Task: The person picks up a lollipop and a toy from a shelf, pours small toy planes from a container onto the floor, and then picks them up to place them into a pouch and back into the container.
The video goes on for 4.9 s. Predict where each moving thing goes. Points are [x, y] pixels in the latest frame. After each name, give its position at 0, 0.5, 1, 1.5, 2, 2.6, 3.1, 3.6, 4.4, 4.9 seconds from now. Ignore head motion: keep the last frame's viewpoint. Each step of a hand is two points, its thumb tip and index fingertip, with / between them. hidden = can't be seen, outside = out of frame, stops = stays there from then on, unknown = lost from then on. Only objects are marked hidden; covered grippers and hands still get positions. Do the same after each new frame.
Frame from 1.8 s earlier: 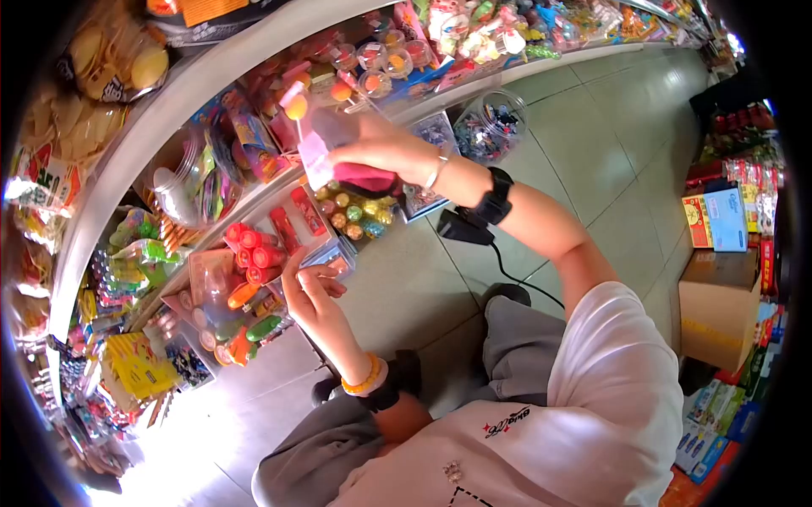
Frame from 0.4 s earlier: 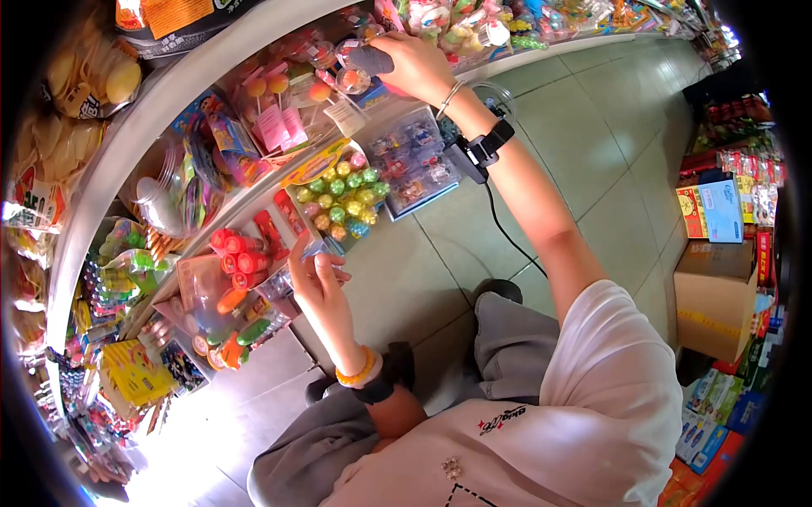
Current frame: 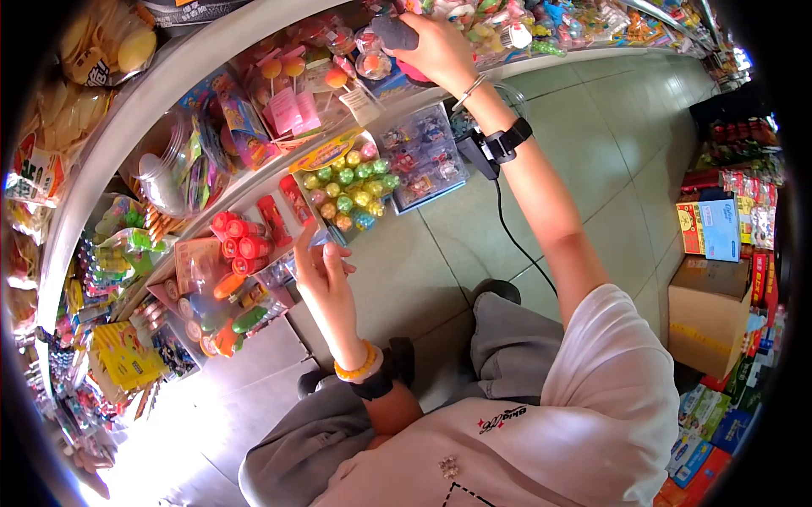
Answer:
grey and pink cloth: [398, 38] [396, 36] [418, 21] [403, 52] [398, 47] [471, 67] [456, 43] [441, 55] [419, 67] [380, 153]
clear-capped lollipop with yellow stick: hidden hidden hidden hidden [393, 58] [405, 84] [330, 143] [321, 155] [271, 197] [301, 183]
left hand: [326, 241]/[319, 225] [336, 240]/[325, 222] [348, 240]/[334, 227] [415, 171]/[391, 146] [420, 109]/[414, 90] [372, 176]/[418, 169] [339, 233]/[355, 229] [338, 250]/[351, 244] [307, 262]/[348, 256] [328, 273]/[283, 250]
right hand: [393, 49]/[399, 24] [386, 49]/[393, 20] [394, 27]/[400, 0] [393, 63]/[392, 32] [396, 54]/[398, 25] [435, 82]/[399, 42] outside outside outside/[307, 10] [306, 162]/[287, 162]

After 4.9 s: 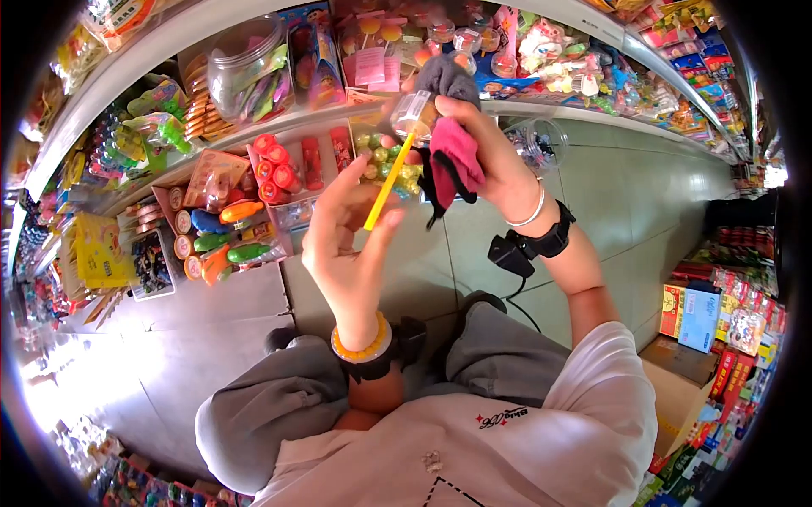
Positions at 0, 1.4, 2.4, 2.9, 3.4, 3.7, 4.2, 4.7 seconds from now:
grey and pink cloth: [453, 133] [471, 151] stops
clear-capped lollipop with yellow stick: [414, 118] [407, 202] [398, 209] [378, 203] [379, 189] [377, 204] [512, 35] [503, 45]
left hand: [397, 209]/[369, 169] [306, 243]/[327, 170] [301, 229]/[310, 167] [283, 205]/[284, 166] [334, 189]/[355, 166] [362, 189]/[389, 170] [362, 181]/[386, 183] [364, 185]/[380, 183]
right hand: [435, 100]/[401, 98] [313, 253]/[340, 151] [308, 256]/[315, 159] [397, 216]/[372, 158] [383, 222]/[371, 143] [378, 243]/[361, 143] [504, 50]/[529, 13] [497, 48]/[508, 30]

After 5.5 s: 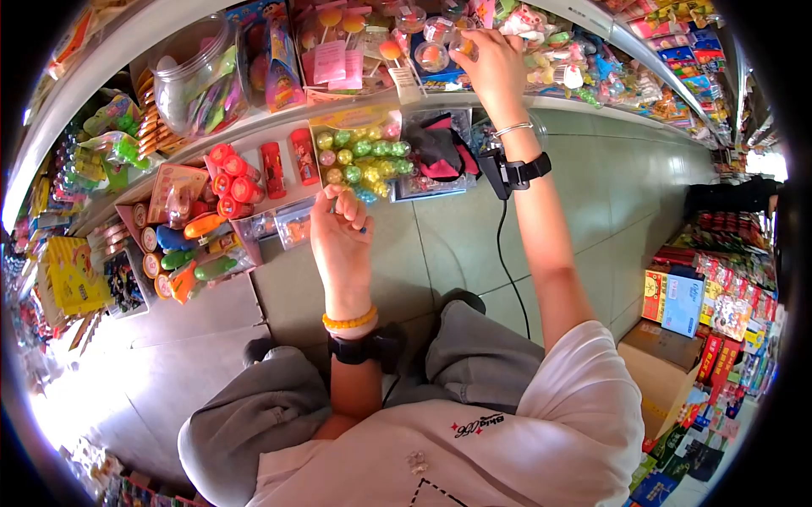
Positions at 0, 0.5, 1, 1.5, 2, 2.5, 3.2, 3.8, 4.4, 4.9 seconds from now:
grey and pink cloth: [439, 147] [431, 151] [469, 140] [393, 239] [400, 243] [416, 229] [365, 288] [366, 359] [356, 362] [349, 364]
clear round plastic jar: [495, 142] [495, 142] [495, 142] [495, 142] [522, 146] [522, 139] [515, 237] [435, 332] [410, 352] [412, 362]
bunch of small toy planes: [499, 147] [499, 147] [499, 147] [499, 147] [500, 148] [498, 144] [499, 240] [425, 317] [409, 344] [425, 355]
left hand: [323, 196]/[336, 194] [339, 192]/[352, 192] [365, 190]/[393, 181] [357, 198]/[385, 193] [372, 195]/[394, 203] [392, 174]/[411, 184] [342, 226]/[369, 241] [364, 325]/[385, 322] [363, 336]/[369, 334] [358, 338]/[369, 334]
right hand: [456, 53]/[465, 36] [444, 142]/[457, 137] [469, 130]/[492, 131] [544, 116]/[550, 124] [512, 129]/[521, 143] [498, 153]/[502, 156] [550, 229]/[545, 250] [475, 328]/[462, 344] [448, 341]/[431, 340] [454, 359]/[449, 345]

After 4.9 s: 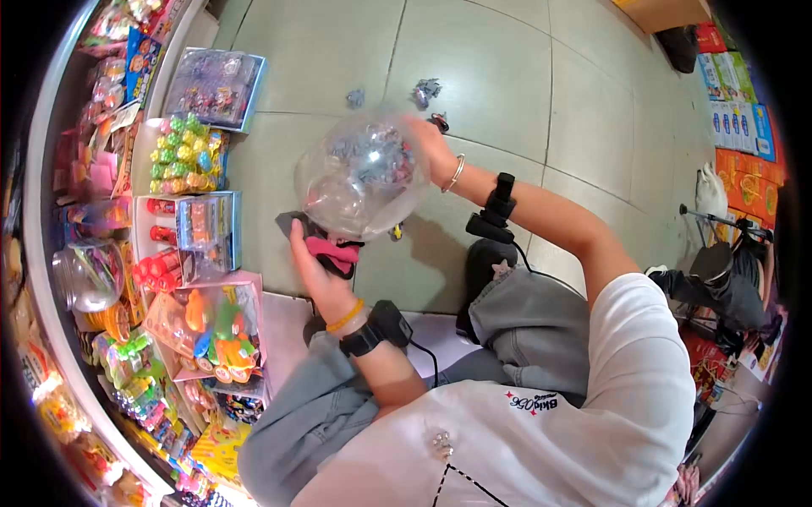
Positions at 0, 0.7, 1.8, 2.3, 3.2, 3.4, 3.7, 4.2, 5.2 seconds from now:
grey and pink cloth: [327, 247] [297, 255] [297, 229] [295, 227] [319, 230] [337, 227] [354, 210] [365, 198] hidden
clear round plastic jar: [364, 175] [302, 62] [272, 100] stops
bunch of small toy planes: [374, 155] [365, 174] stops
grey and red toy plane: hidden hidden hidden [348, 107] [309, 232] [326, 226] [341, 211] [326, 207] hidden
left hand: [291, 223]/[310, 208] [261, 253]/[277, 234] [262, 240]/[274, 218] [265, 236]/[276, 216] [284, 246]/[293, 209] [314, 234]/[309, 200] [347, 213]/[307, 192] [339, 216]/[338, 200] unknown
right hand: [398, 122]/[385, 123] [292, 68]/[292, 71] [354, 97]/[346, 94] [346, 118]/[347, 102] [328, 226]/[301, 192] [350, 192]/[332, 168] [372, 174]/[362, 172] [394, 135]/[358, 135] unknown

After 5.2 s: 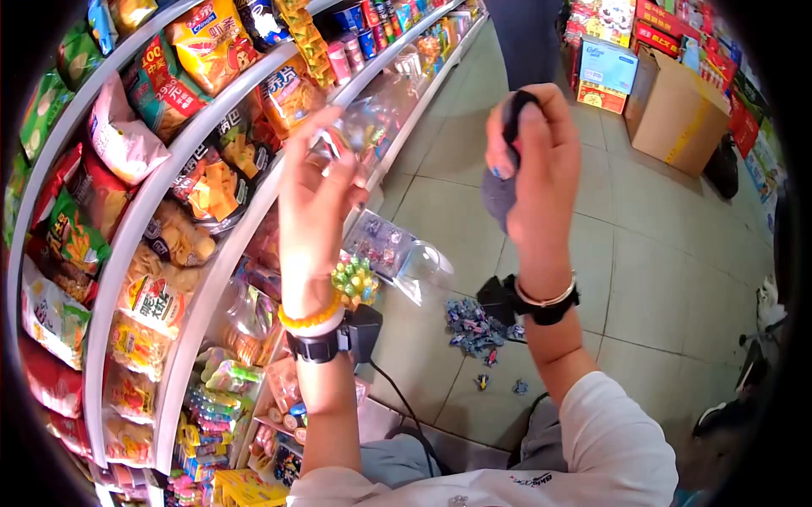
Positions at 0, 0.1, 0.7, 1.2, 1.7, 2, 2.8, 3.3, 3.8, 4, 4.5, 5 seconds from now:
grey and pink cloth: [505, 171] [472, 211] [425, 277] [446, 263] [442, 266] [397, 277] [525, 306] [468, 276] [486, 271] [489, 258] [466, 280] [461, 273]
grey and red toy plane: [335, 143] [362, 170] [431, 201] [471, 182] [485, 181] [477, 267] [671, 326] [482, 184] [529, 195] [496, 195] [481, 183] [454, 194]
left hand: [352, 156]/[338, 115] [378, 189]/[359, 125] [394, 258]/[378, 180] [357, 292]/[348, 234] [367, 302]/[367, 247] [365, 304]/[365, 248] [356, 293]/[343, 241] [447, 226]/[437, 177] [472, 233]/[478, 211] [474, 231]/[469, 206] [451, 239]/[461, 198] [434, 224]/[432, 190]
right hand: [525, 103]/[513, 112] [495, 122]/[492, 118] [423, 215]/[426, 185] [473, 191]/[465, 171] [471, 189]/[471, 150] [412, 298]/[400, 247] [592, 281]/[666, 215] [499, 197]/[480, 147] [497, 212]/[506, 158] [517, 177]/[483, 159] [473, 196]/[460, 147] [460, 214]/[450, 156]

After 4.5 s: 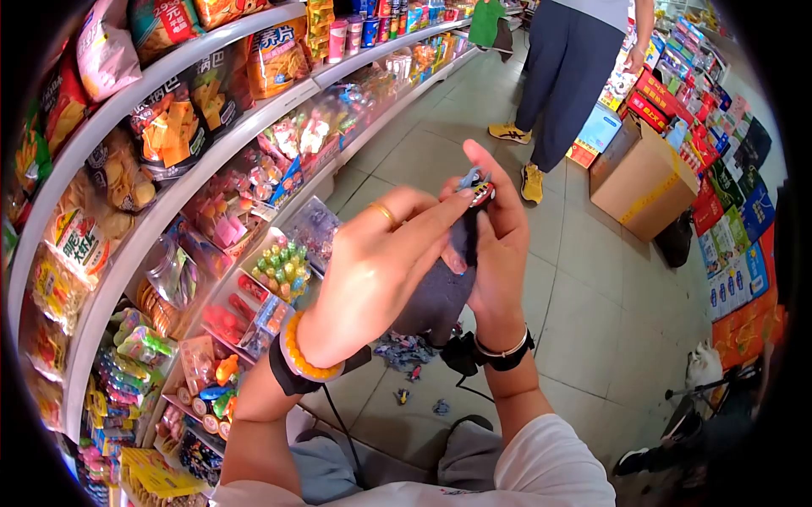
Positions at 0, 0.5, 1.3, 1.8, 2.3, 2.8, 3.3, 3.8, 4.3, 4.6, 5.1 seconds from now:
grey and pink cloth: [441, 289] [427, 281] [457, 269] [459, 296] [478, 329] [466, 318] [486, 256] [431, 261] [502, 243] [479, 212] [464, 225]
grey and red toy plane: [477, 190] [438, 195] [345, 249] [353, 266] [374, 273] [397, 280] hidden hidden hidden hidden hidden
yellow and blue toy plane: [449, 301] [449, 301] [449, 301] [449, 301] [449, 301] [452, 303] [490, 234] [414, 214] [436, 214] [455, 219] [441, 208]
left hand: [438, 240]/[466, 198] [414, 221]/[426, 183] [347, 253]/[347, 239] [353, 264]/[352, 255] [348, 265]/[349, 259] [380, 229]/[380, 223] [471, 253]/[468, 235] [434, 228]/[434, 218] [446, 232]/[450, 213] [457, 236]/[463, 218] [451, 223]/[460, 200]
right hand: [472, 200]/[468, 147] [442, 217]/[445, 155] [488, 191]/[489, 159] [453, 259]/[451, 252] [468, 311]/[468, 299] [461, 306]/[461, 297] [491, 245]/[498, 240] [437, 235]/[439, 225] [533, 198]/[523, 178] [484, 199]/[481, 189] [454, 210]/[446, 174]

